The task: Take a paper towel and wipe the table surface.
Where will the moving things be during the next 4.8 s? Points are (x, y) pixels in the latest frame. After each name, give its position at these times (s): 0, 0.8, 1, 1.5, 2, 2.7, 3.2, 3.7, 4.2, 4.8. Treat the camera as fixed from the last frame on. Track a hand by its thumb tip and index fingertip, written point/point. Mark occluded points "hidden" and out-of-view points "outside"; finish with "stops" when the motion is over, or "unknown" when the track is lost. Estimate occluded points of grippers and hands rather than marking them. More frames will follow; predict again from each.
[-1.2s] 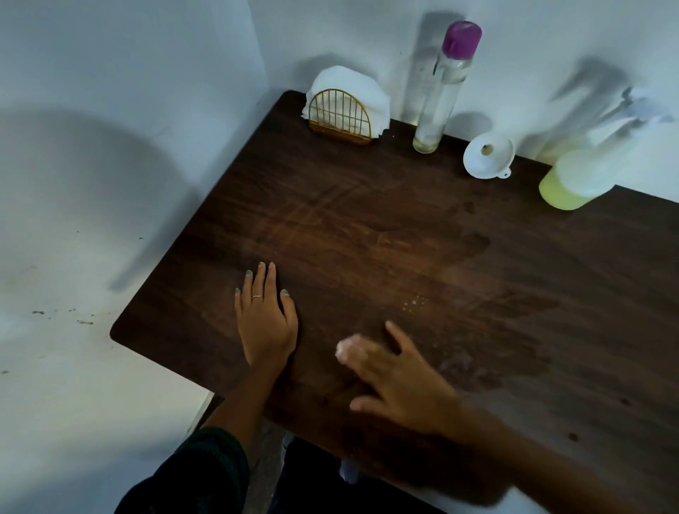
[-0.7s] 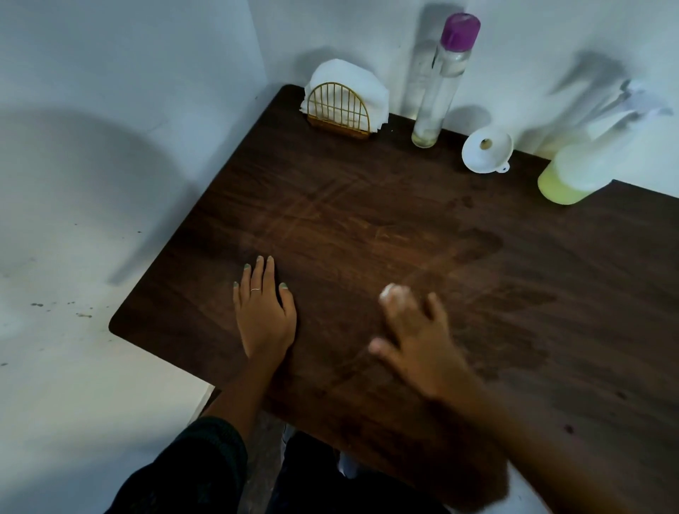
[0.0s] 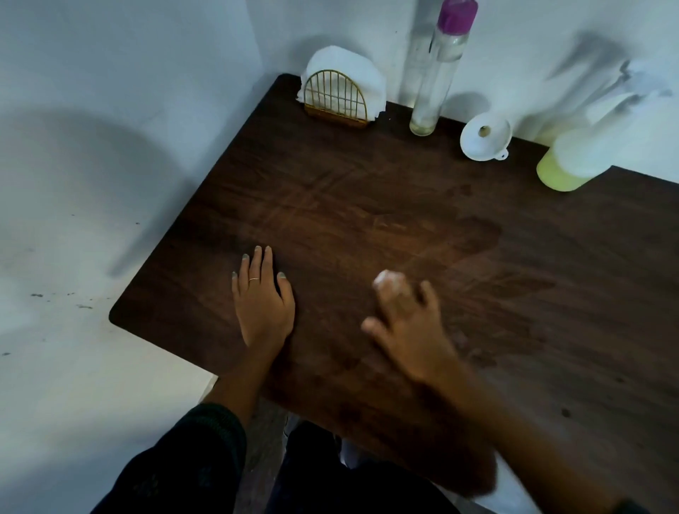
crumpled white paper towel: (385, 280) (416, 279) (373, 370) (434, 304) (454, 316) (463, 306) (467, 310) (472, 314) hidden hidden
left hand: (280, 274)/(265, 250) (280, 275)/(265, 251) (279, 275)/(266, 251) (280, 276)/(266, 252) (292, 269)/(274, 250) (296, 282)/(281, 260) (292, 287)/(276, 265) (295, 288)/(277, 264) (298, 297)/(279, 271) (327, 303)/(298, 285)
right hand: (364, 320)/(380, 285) (400, 312)/(413, 284) (383, 418)/(372, 375) (409, 336)/(429, 311) (462, 342)/(449, 325) (477, 308)/(465, 301) (316, 433)/(316, 442) (486, 317)/(478, 310) (359, 442)/(359, 443) (381, 436)/(370, 432)

